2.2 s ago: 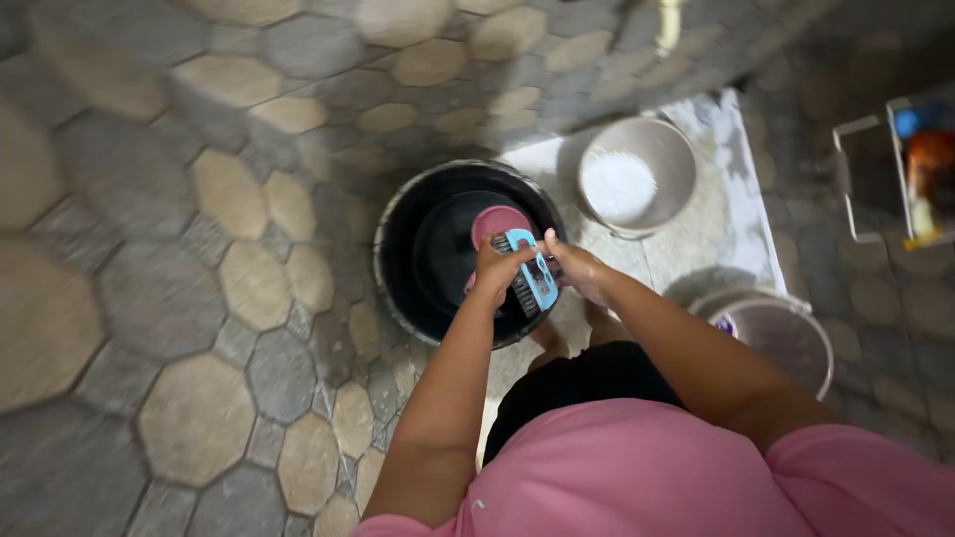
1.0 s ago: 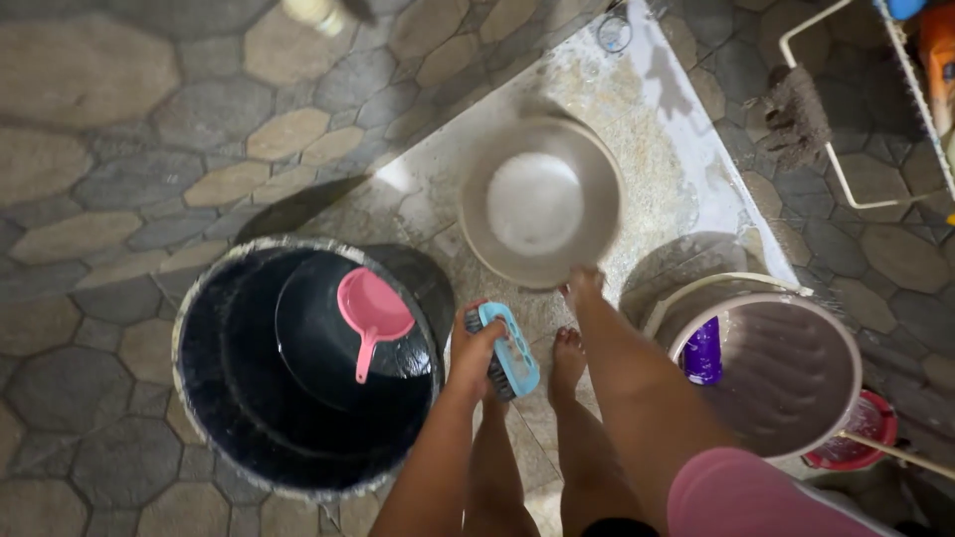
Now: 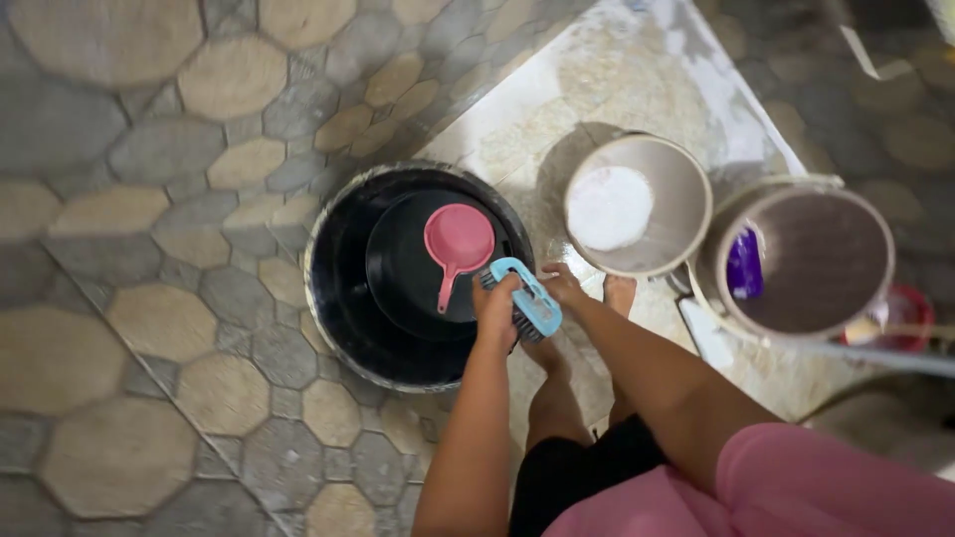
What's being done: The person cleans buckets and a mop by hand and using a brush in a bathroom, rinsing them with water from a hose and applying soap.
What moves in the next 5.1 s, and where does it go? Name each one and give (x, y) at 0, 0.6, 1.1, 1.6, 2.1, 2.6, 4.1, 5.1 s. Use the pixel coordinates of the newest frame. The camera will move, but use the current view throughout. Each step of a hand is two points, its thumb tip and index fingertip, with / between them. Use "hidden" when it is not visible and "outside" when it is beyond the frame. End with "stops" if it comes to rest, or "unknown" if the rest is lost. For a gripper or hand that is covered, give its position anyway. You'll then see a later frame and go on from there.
blue hand scrub brush: (522, 298) (634, 286) (738, 288) (773, 239) stops
long-handled white floor brush: hidden outside outside outside (863, 220) (728, 201) (802, 257) (407, 306)
left hand: (516, 281)/(502, 268) (741, 322)/(709, 288) (865, 377)/(827, 327) outside/(938, 346) outside (765, 331)/(764, 305) (915, 284)/(879, 282) (409, 278)/(430, 270)
right hand: (532, 280)/(545, 268) (730, 388)/(716, 347) (838, 340)/(818, 340) outside (816, 319)/(803, 287) (680, 293)/(687, 247) outside (620, 311)/(610, 294)

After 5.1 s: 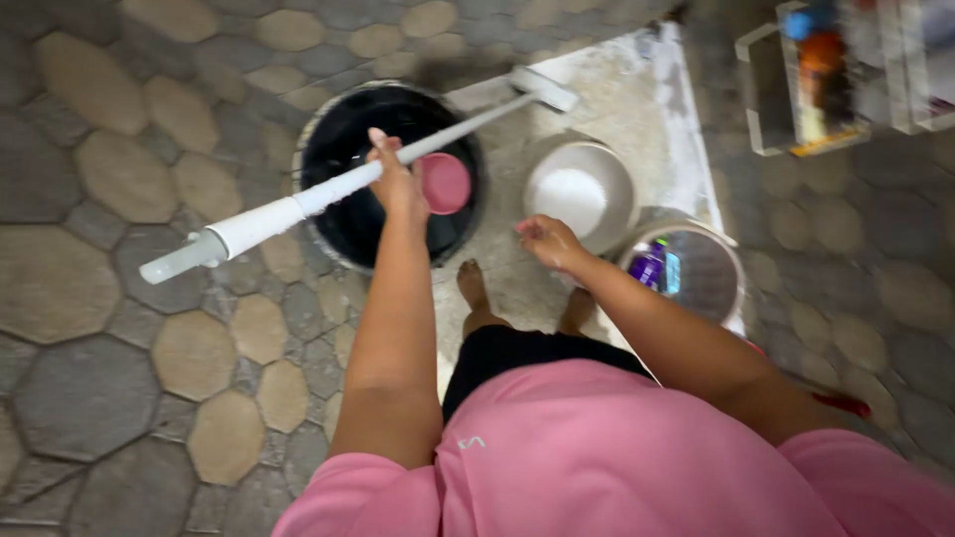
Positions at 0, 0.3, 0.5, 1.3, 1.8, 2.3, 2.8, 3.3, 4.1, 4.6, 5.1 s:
pink plastic water dipper: (443, 183) (443, 183) (443, 183) (451, 182) (442, 170) (589, 209) (552, 209) (613, 147) (604, 110) (577, 118) hidden
long-handled white floor brush: (366, 175) (349, 172) (334, 156) (369, 141) (400, 143) (471, 137) (509, 133) (389, 121) (333, 169) (266, 126) (249, 40)
left hand: (374, 138)/(391, 144) (365, 131)/(375, 134) (366, 112)/(376, 117) (384, 114)/(386, 115) (399, 133)/(399, 130) (483, 126)/(480, 120) (490, 127)/(496, 135) (434, 72)/(453, 93) (360, 106)/(388, 115) (310, 75)/(342, 100) outside/(296, 37)
right hand: (521, 244)/(519, 230) (453, 225)/(451, 228) (425, 218)/(420, 220) (432, 183)/(421, 178) (456, 217)/(464, 195) (566, 230)/(575, 230) (562, 217)/(562, 218) (582, 133)/(587, 134) (546, 79)/(547, 76) (526, 110)/(525, 111) (494, 70)/(490, 92)

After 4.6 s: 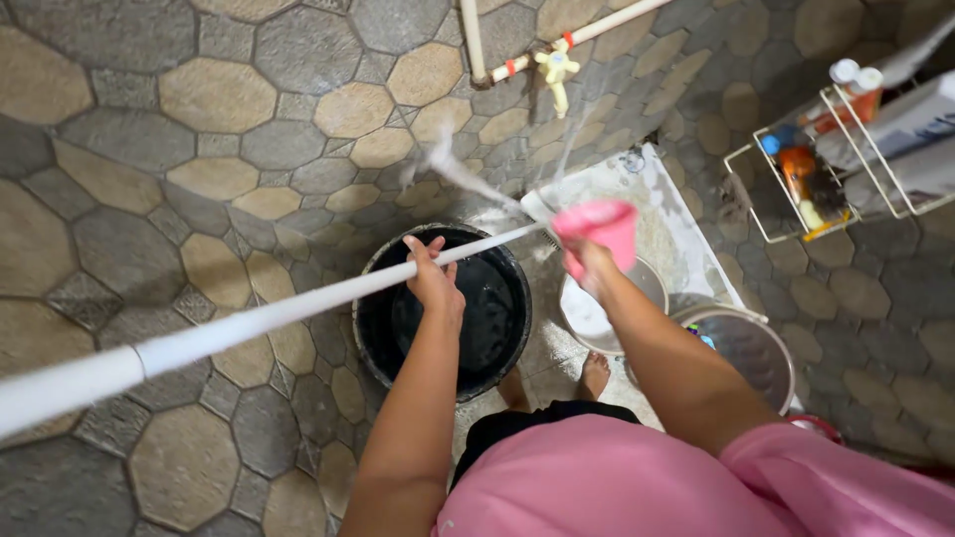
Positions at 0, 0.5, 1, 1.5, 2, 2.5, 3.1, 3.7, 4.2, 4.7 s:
pink plastic water dipper: (597, 233) hidden hidden hidden hidden (589, 304) stops
long-handled white floor brush: (366, 283) (378, 228) (408, 244) (559, 229) (561, 257) (525, 316) (511, 308) (548, 215) (520, 235) (518, 253)
left hand: (407, 240)/(430, 255) (408, 200)/(420, 222) (387, 237)/(417, 244) (540, 296)/(524, 303) (548, 348)/(542, 362) (519, 404)/(516, 420) (509, 381)/(507, 396) (549, 245)/(533, 258) (510, 290)/(505, 306) (515, 293)/(509, 307)
right hand: (568, 237)/(566, 238) (536, 210)/(530, 226) (465, 178)/(468, 186) (552, 212)/(556, 209) (559, 230)/(565, 226) (517, 258)/(522, 261) (507, 236)/(508, 243) (556, 179)/(571, 178) (505, 237)/(516, 230) (517, 224)/(521, 220)

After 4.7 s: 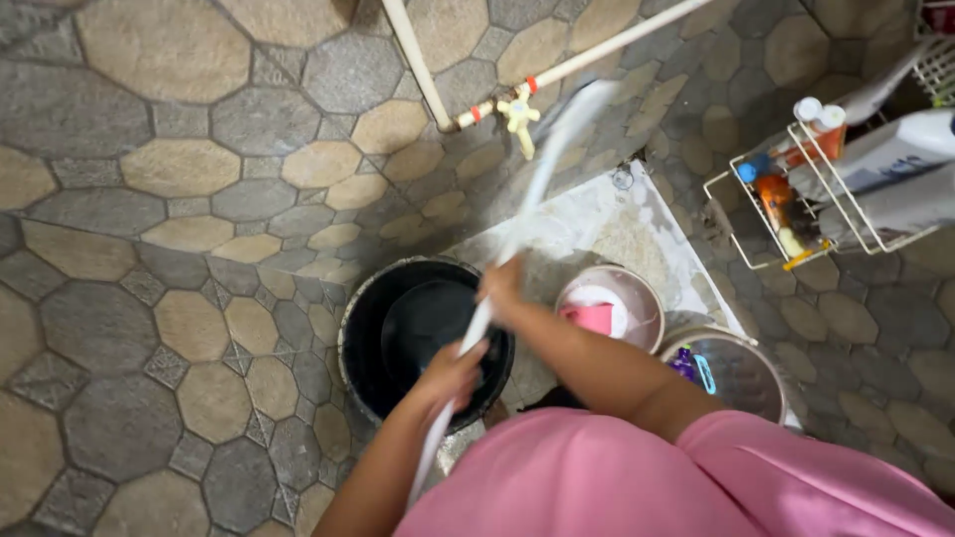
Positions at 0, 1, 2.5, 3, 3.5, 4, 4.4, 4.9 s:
long-handled white floor brush: (489, 298) (555, 243) (452, 79) (292, 228) (278, 319) (365, 200) (384, 184) (394, 196)
left hand: (482, 345)/(478, 359) (565, 265)/(559, 274) (528, 128)/(536, 125) (89, 205)/(100, 201) (102, 435)/(123, 428) (289, 195)/(287, 236) (340, 163)/(336, 200) (407, 171)/(409, 186)
right hand: (491, 265)/(497, 259) (573, 185)/(580, 189) (514, 103)/(491, 98) (339, 234)/(347, 226) (328, 259)/(327, 254) (430, 182)/(422, 171) (449, 174)/(447, 164) (525, 220)/(519, 204)

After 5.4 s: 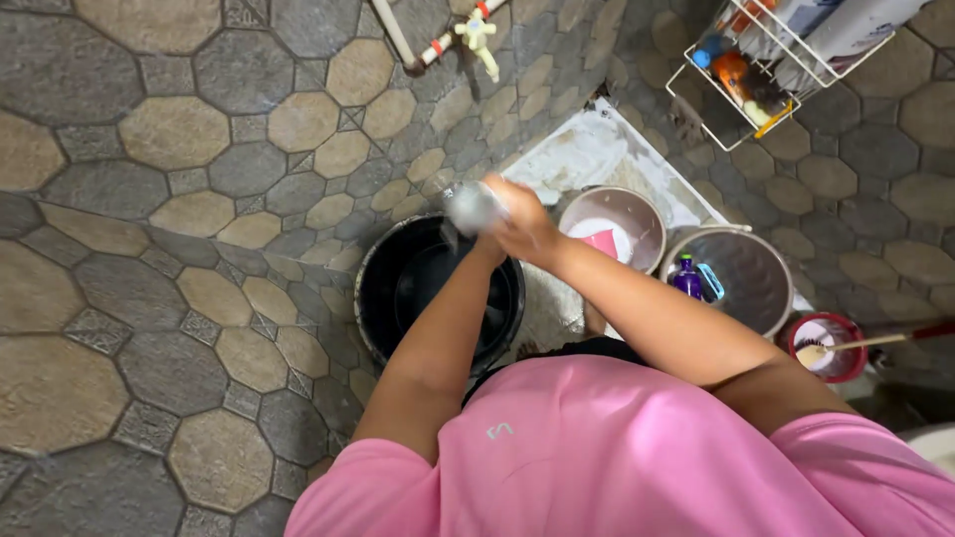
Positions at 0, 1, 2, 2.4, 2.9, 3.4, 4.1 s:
long-handled white floor brush: (477, 213) (646, 242) (748, 137) (630, 190) (623, 226) (648, 218) (658, 194)
left hand: (517, 197)/(513, 184) (649, 235)/(642, 231) (724, 224)/(709, 162) (643, 197)/(626, 177) (604, 189)/(604, 170) (648, 174)/(648, 194) (660, 129)/(659, 141)
right hand: (460, 224)/(470, 201) (634, 237)/(654, 250) (738, 144)/(748, 155) (647, 222)/(645, 188) (611, 213)/(604, 214) (653, 185)/(660, 200) (659, 139)/(675, 152)

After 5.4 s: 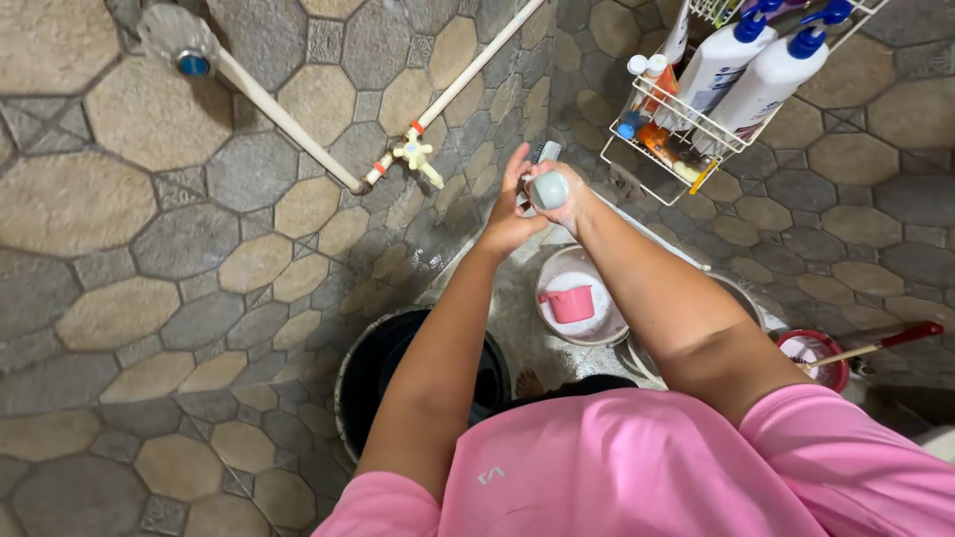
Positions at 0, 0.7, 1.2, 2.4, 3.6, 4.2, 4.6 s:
long-handled white floor brush: (546, 188) (474, 180) (471, 166) (520, 151) (595, 214) (509, 197) (582, 229)
left hand: (548, 219)/(523, 150) (479, 148)/(483, 152) (500, 112)/(495, 139) (563, 112)/(545, 112) (613, 203)/(598, 187) (546, 170)/(534, 169) (611, 202)/(596, 191)
right hand: (540, 172)/(536, 175) (498, 162)/(491, 165) (508, 141)/(516, 152) (546, 129)/(554, 138) (603, 192)/(608, 198) (527, 170)/(536, 176) (591, 200)/(602, 211)

